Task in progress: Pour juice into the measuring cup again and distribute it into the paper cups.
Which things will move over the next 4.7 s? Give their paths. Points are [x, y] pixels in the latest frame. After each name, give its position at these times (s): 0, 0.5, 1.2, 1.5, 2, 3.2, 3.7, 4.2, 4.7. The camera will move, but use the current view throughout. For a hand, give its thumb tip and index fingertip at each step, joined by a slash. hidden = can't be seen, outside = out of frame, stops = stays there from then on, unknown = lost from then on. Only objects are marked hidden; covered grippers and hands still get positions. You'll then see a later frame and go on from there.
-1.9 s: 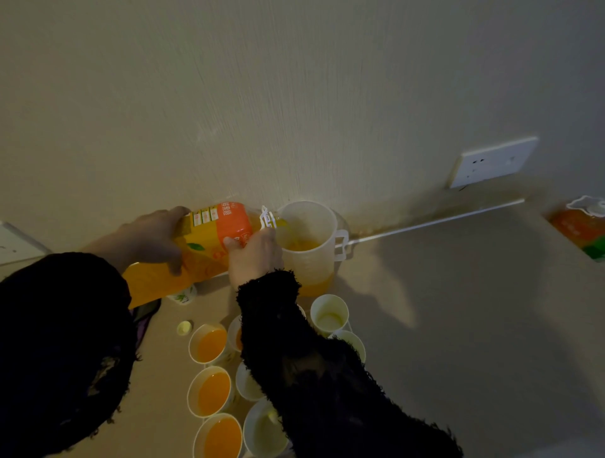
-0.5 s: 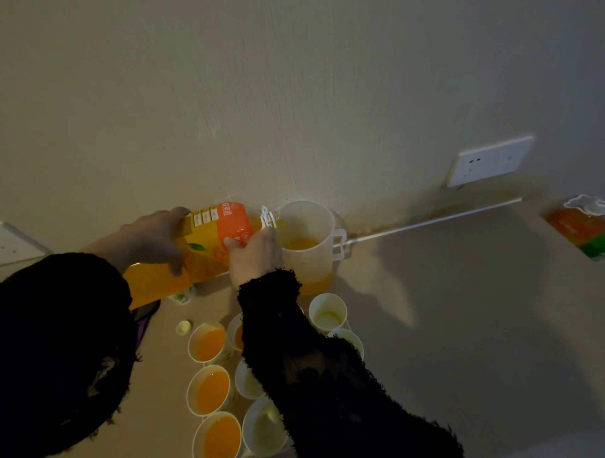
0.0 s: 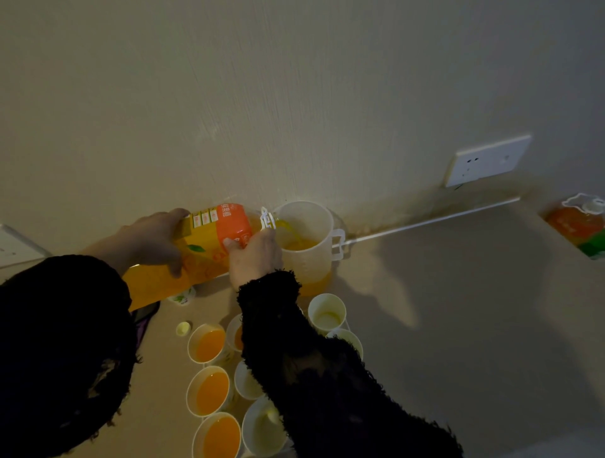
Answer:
large orange juice bottle: [194, 251] [205, 245] [201, 240] [212, 252] [200, 268] [202, 263] stops
clear plastic measuring cup: [306, 248] [306, 248] [306, 248] [306, 248] [306, 248] [304, 247] [308, 233] [305, 237] [291, 302]
left hand: [184, 279]/[188, 216] [213, 271]/[208, 215] [210, 262]/[182, 226] [202, 254]/[176, 231] [189, 254]/[170, 252] [208, 323]/[204, 320] [160, 358]/[160, 352] [133, 378]/[152, 366] [122, 388]/[162, 374]
right hand: [223, 237]/[258, 234] [229, 211]/[258, 187] [130, 135]/[132, 154] [146, 171]/[149, 187] [134, 206]/[143, 215] [324, 219]/[323, 228] [323, 203]/[325, 211] [324, 179]/[331, 190] [301, 245]/[343, 258]

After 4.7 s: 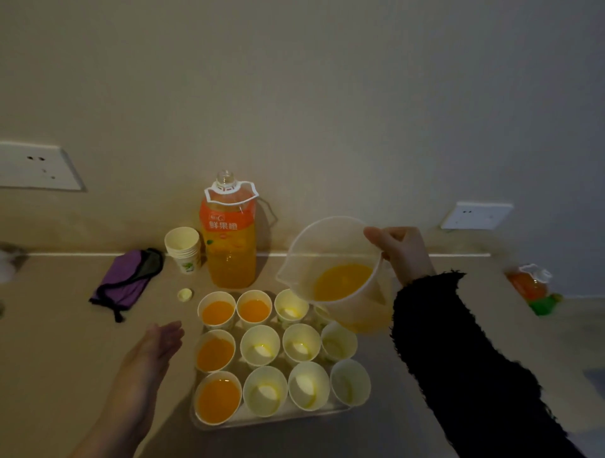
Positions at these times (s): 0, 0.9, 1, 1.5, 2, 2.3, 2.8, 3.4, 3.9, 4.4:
clear plastic measuring cup: [340, 274] [315, 303] stops
left hand: [157, 321]/[186, 321] [155, 328]/[190, 327] [156, 327]/[191, 328] [176, 317]/[207, 319] [180, 315]/[211, 318] [181, 315]/[212, 318] [182, 316]/[213, 319] stops
right hand: [365, 230]/[386, 251] [310, 272]/[346, 277] [308, 271]/[347, 277] [310, 277]/[346, 278] [309, 278]/[344, 275] [308, 278]/[343, 275] [307, 277]/[341, 273] stops

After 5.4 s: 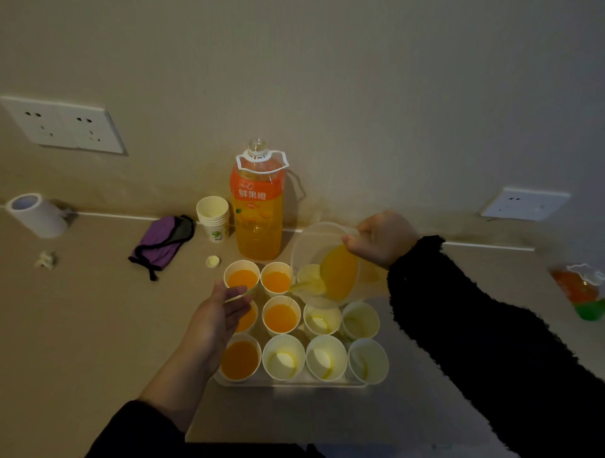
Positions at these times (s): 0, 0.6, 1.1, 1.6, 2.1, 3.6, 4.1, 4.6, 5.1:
clear plastic measuring cup: [335, 266] [337, 289] [337, 299] [335, 304] [335, 305] [335, 306] stops
left hand: [220, 280]/[249, 288] [217, 297]/[247, 312] [214, 305]/[244, 318] [211, 306]/[240, 320] [213, 304]/[242, 318] [214, 299]/[243, 314] [214, 296]/[243, 310] [215, 296]/[244, 311] [219, 292]/[250, 304]
right hand: [342, 239]/[375, 244] [342, 255]/[371, 251] [337, 270]/[367, 263] [330, 275]/[363, 266] [331, 279]/[364, 267] [326, 275]/[363, 267] stops

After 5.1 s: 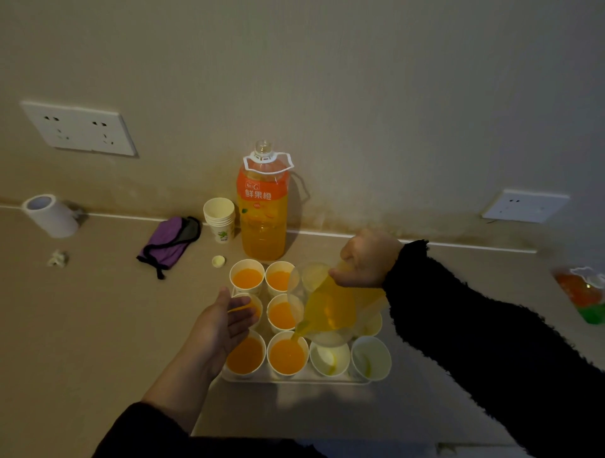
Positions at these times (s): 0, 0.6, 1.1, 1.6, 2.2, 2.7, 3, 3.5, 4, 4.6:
clear plastic measuring cup: [334, 301] [343, 275] [366, 232] [370, 241] [367, 244] [364, 247] stops
left hand: [226, 287]/[255, 300] [240, 269]/[267, 283] [258, 247]/[285, 259] [258, 249]/[284, 260] [254, 252]/[280, 263] stops
right hand: [330, 273]/[362, 265] [352, 244]/[380, 243] [379, 199]/[412, 206] [371, 216]/[403, 219] [363, 223]/[392, 228] [355, 223]/[388, 226] stops

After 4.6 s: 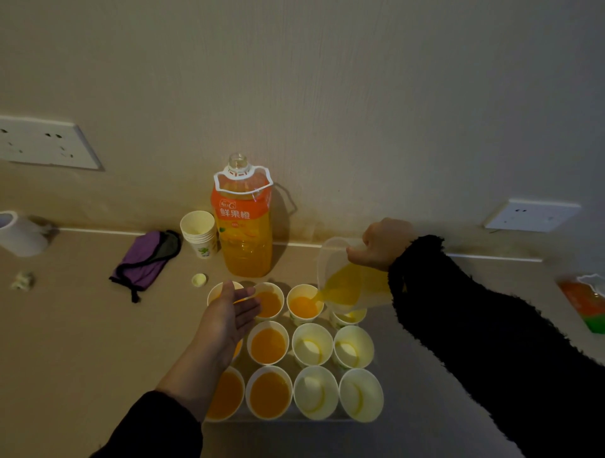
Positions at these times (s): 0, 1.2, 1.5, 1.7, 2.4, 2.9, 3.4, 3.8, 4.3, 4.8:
clear plastic measuring cup: [353, 277] [350, 279] [350, 279] [350, 279] [350, 273] [360, 273] [367, 317] [367, 325] [363, 331] [365, 332]
left hand: [228, 278]/[258, 290] [228, 280]/[257, 292] [228, 280]/[258, 292] [229, 280]/[258, 293] [235, 280]/[264, 292] [251, 285]/[280, 300] [248, 302]/[276, 317] [244, 305]/[273, 320] stops
right hand: [341, 244]/[378, 252] [338, 247]/[375, 253] [337, 249]/[375, 254] [336, 249]/[375, 253] [344, 245]/[382, 254] [369, 241]/[404, 252] [370, 287]/[405, 292] [356, 286]/[398, 298] [351, 291]/[394, 302] [352, 294]/[396, 302]

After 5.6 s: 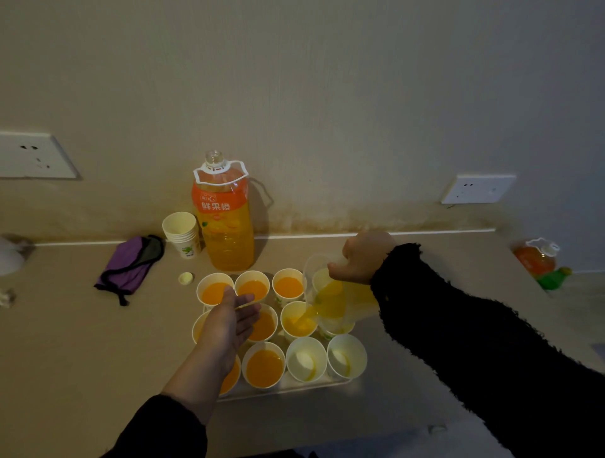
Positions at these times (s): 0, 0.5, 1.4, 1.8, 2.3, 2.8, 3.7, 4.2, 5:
clear plastic measuring cup: [340, 294] [340, 293] [339, 294] [339, 293] [338, 291] [345, 293] [346, 339] stops
left hand: [228, 288]/[256, 297] [228, 287]/[256, 296] [226, 287]/[255, 297] [224, 287]/[253, 299] [227, 287]/[255, 298] [240, 295]/[268, 309] [241, 308]/[269, 323] stops
right hand: [324, 262]/[362, 263] [325, 261]/[361, 262] [322, 260]/[360, 261] [322, 262]/[360, 263] [323, 260]/[362, 262] [341, 259]/[382, 267] [337, 312]/[376, 308] [334, 309]/[374, 308] [331, 309]/[371, 307]

